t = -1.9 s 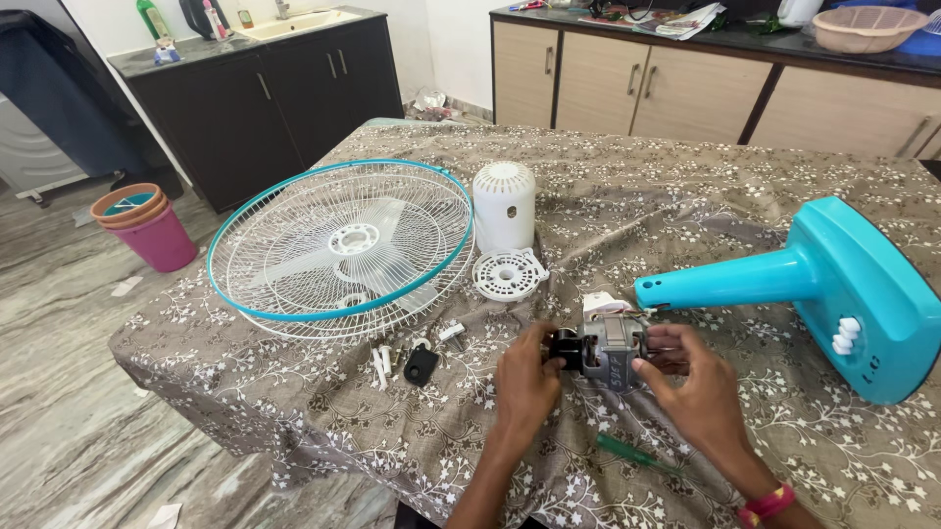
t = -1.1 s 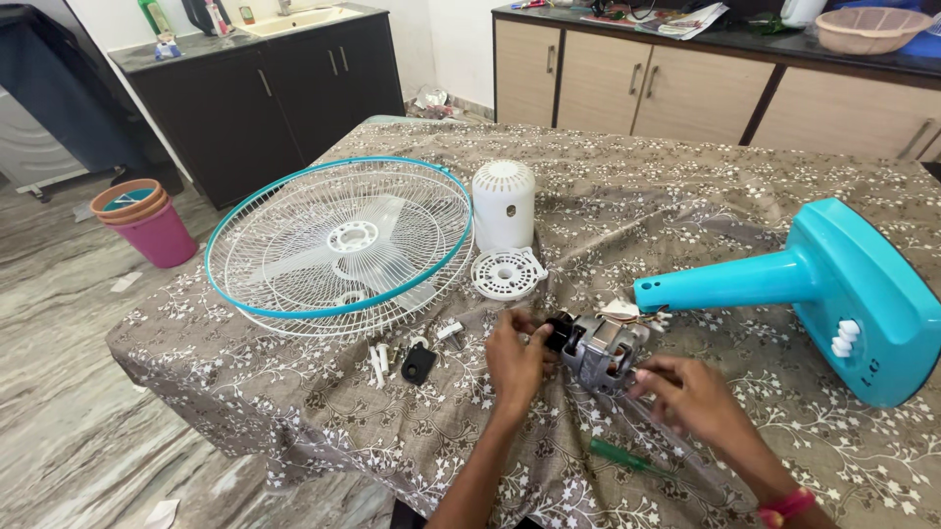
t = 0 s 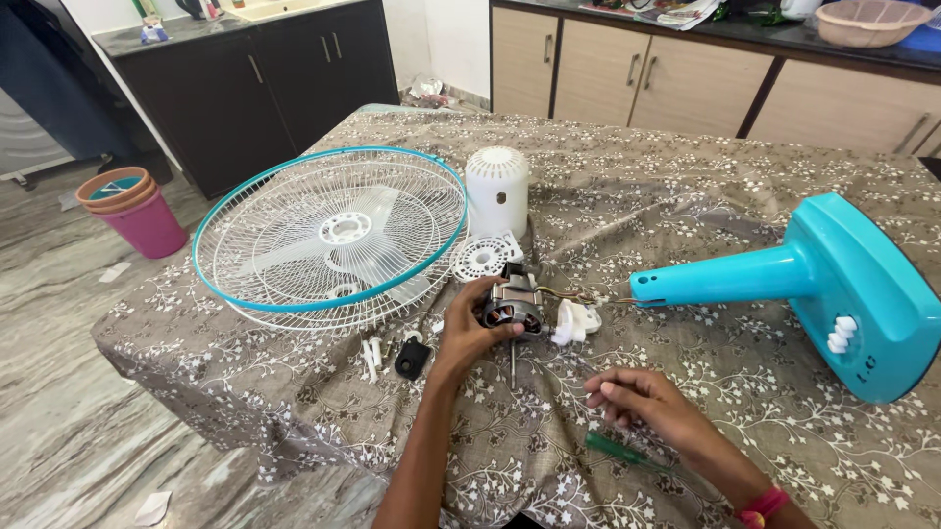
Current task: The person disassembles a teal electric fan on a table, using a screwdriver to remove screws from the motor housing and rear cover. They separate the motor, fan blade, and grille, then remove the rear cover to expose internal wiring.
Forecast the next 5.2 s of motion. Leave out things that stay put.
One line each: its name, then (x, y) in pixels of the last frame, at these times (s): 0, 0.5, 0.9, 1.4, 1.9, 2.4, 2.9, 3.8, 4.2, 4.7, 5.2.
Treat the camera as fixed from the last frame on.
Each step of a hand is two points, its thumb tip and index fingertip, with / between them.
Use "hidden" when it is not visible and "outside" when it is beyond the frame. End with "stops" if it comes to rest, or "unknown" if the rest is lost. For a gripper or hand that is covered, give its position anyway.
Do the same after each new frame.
teal fan base with black bottom: (837, 284) (837, 284) (837, 284) (837, 284) (837, 284) (814, 287) (713, 275) (715, 275) (698, 285) (628, 288) (610, 299)
green screwdriver: (623, 453) (623, 453) (623, 453) (623, 453) (623, 453) (623, 453) (623, 453) (623, 453) (623, 453) (623, 453) (598, 445)
left hand: (525, 335)/(503, 282) (519, 333)/(499, 276) (510, 316)/(491, 283) (583, 338)/(581, 312) (597, 365)/(605, 340) (592, 360)/(600, 335) (609, 357)/(602, 330) (607, 359)/(596, 328) (640, 413)/(624, 336) (608, 354)/(573, 306) (558, 329)/(532, 290)
right hand: (608, 388)/(591, 390) (601, 396)/(589, 395) (605, 390)/(595, 389) (590, 438)/(588, 424) (705, 314)/(711, 311) (710, 271)/(706, 282) (642, 250)/(637, 261) (755, 316)/(770, 307) (724, 314)/(754, 293) (621, 336)/(630, 336) (586, 465)/(581, 429)

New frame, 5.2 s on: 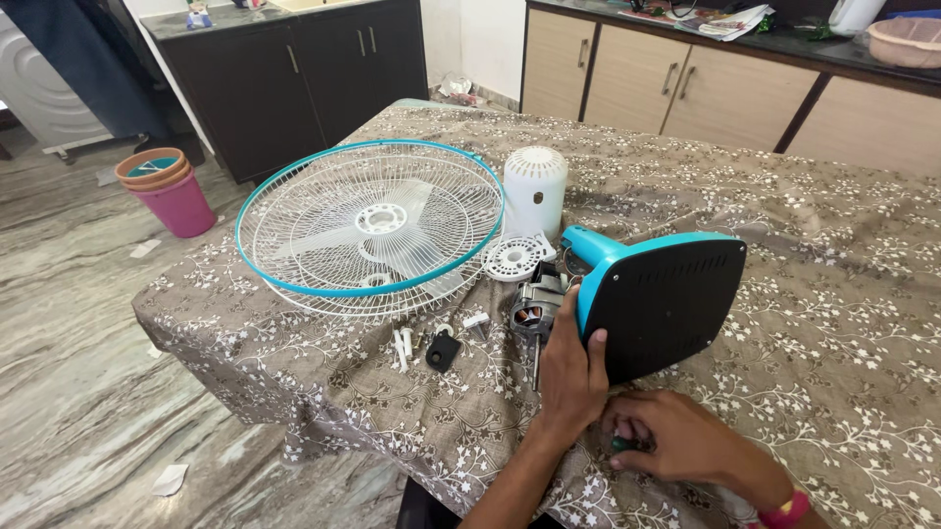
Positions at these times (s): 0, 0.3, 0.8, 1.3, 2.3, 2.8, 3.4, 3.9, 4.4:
green screwdriver: (626, 445) (669, 422) (690, 351) (698, 337) (649, 319) (647, 316) (641, 324) stops
right hand: (615, 464)/(611, 428) (642, 418)/(656, 403) (709, 343)/(711, 331) (697, 341)/(714, 330) (652, 324)/(683, 326) (639, 327)/(681, 322) (627, 326)/(662, 325) (627, 328)/(652, 324) (629, 323)/(661, 323)

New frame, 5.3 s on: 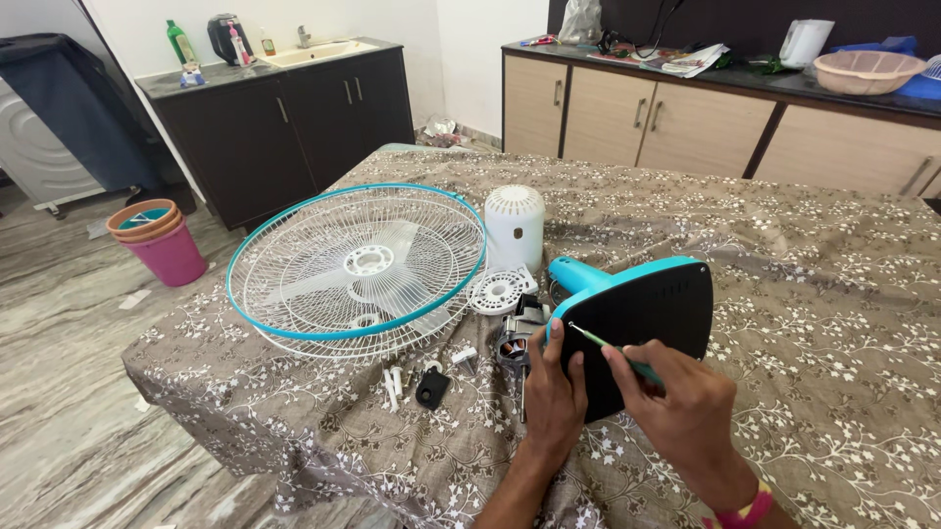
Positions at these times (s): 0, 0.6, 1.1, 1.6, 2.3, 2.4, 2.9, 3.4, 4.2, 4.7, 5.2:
green screwdriver: (619, 354) (617, 350) (608, 344) (605, 344) (613, 343) (614, 344) (621, 351) (612, 348) (630, 362) (649, 357) (614, 350)
right hand: (611, 354)/(633, 357) (609, 352)/(629, 356) (617, 361)/(621, 346) (614, 365)/(617, 354) (623, 353)/(632, 343) (621, 360)/(625, 345) (617, 359)/(635, 349) (615, 369)/(615, 348) (627, 368)/(619, 366) (618, 353)/(619, 340) (578, 334)/(587, 324)

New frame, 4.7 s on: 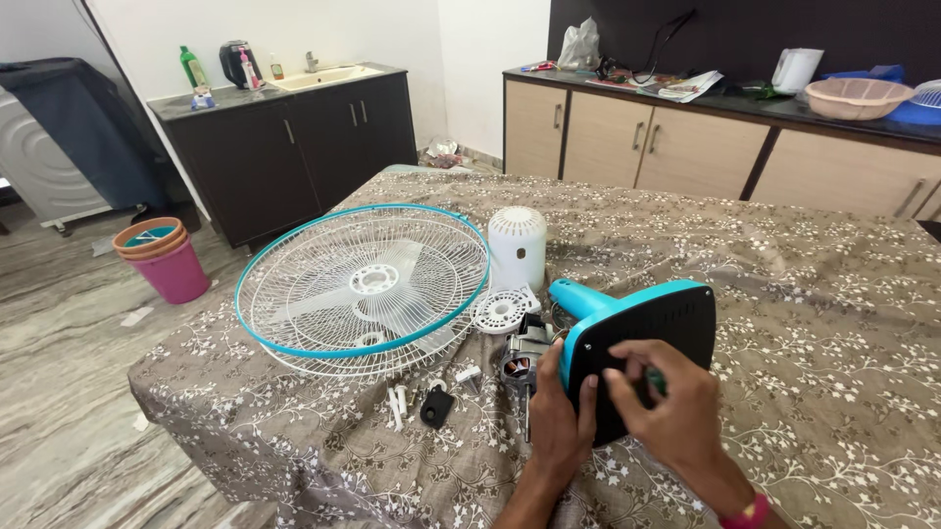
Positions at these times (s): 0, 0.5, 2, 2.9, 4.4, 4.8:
green screwdriver: (653, 378) (619, 370) (624, 365) (632, 362) (660, 379) (647, 463)
small silver screw: (587, 347) (582, 350) (574, 388) hidden hidden hidden
left hand: (589, 374)/(558, 339) (584, 378)/(555, 341) (575, 381)/(569, 378) (483, 377)/(476, 376) (510, 404)/(507, 393) (580, 433)/(553, 402)
right hand: (622, 373)/(623, 361) (583, 354)/(592, 345) (580, 384)/(581, 386) (592, 377)/(601, 374) (633, 380)/(636, 392) (660, 456)/(654, 452)

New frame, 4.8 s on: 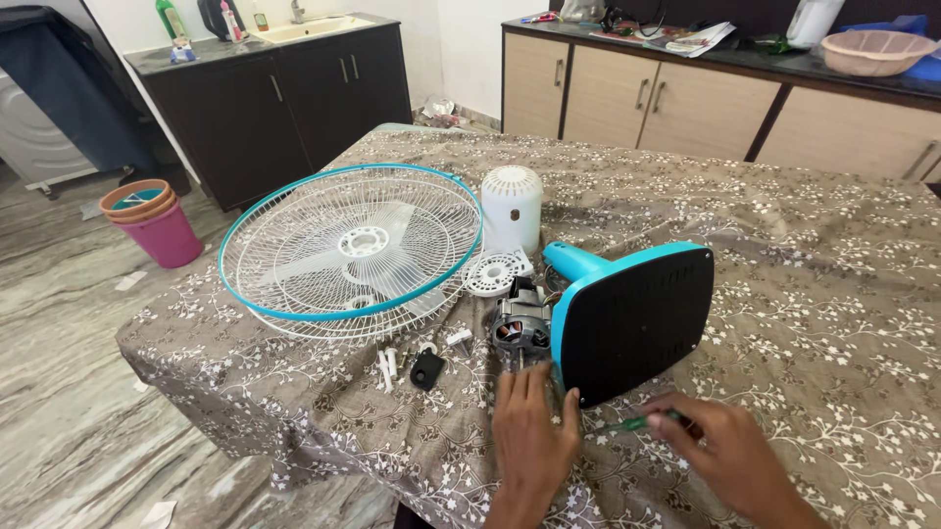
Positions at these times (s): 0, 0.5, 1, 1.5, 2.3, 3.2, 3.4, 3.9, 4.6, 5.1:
green screwdriver: (640, 423) (646, 452) (646, 446) (643, 443) (637, 448) (628, 432) (634, 440) (639, 442) stops
small silver screw: (582, 401) (582, 401) (597, 406) (594, 403) (594, 405) (600, 412) stops
left hand: (573, 394)/(547, 364) (581, 389)/(562, 357) (588, 402)/(568, 357) (580, 407)/(562, 362) (583, 408)/(570, 375) (581, 410)/(575, 381) (583, 408)/(572, 374) (590, 408)/(578, 376) (584, 411)/(575, 379) (580, 413)/(570, 377)
right hand: (653, 417)/(647, 412) (639, 452)/(637, 434) (642, 441)/(641, 430) (641, 442)/(641, 432) (634, 446)/(633, 437) (648, 446)/(633, 422) (633, 438)/(642, 421) (628, 441)/(633, 428) (636, 443)/(636, 431) (639, 445)/(648, 432)

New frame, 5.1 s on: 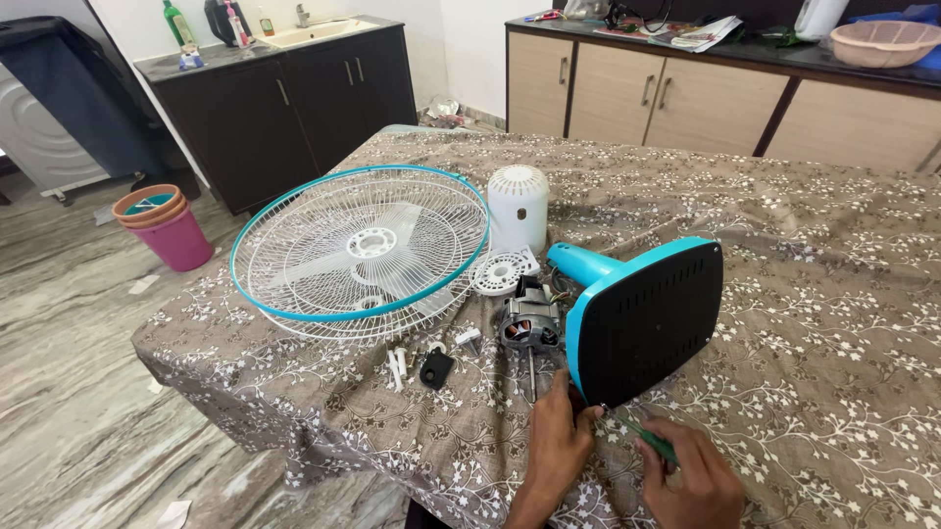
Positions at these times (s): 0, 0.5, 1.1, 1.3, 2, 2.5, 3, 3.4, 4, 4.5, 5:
green screwdriver: (647, 438) (652, 441) (649, 434) (656, 442) (683, 406) (625, 397) (643, 398) (642, 395) (640, 390) (645, 384) (711, 337)
left hand: (585, 409)/(574, 374) (590, 408)/(580, 379) (592, 406)/(577, 373) (592, 407)/(578, 376) (595, 408)/(577, 372) (579, 419)/(567, 360) (587, 410)/(564, 354) (604, 406)/(604, 394) (553, 383)/(549, 389) (405, 360)/(404, 360) (445, 359)/(445, 355)
right hand: (644, 440)/(653, 428) (649, 435)/(654, 423) (647, 430)/(662, 423) (652, 431)/(656, 427) (666, 416)/(655, 406) (600, 407)/(614, 398) (604, 399)/(608, 389) (607, 400)/(596, 402) (609, 389)/(598, 399) (616, 385)/(608, 397) (699, 346)/(678, 346)

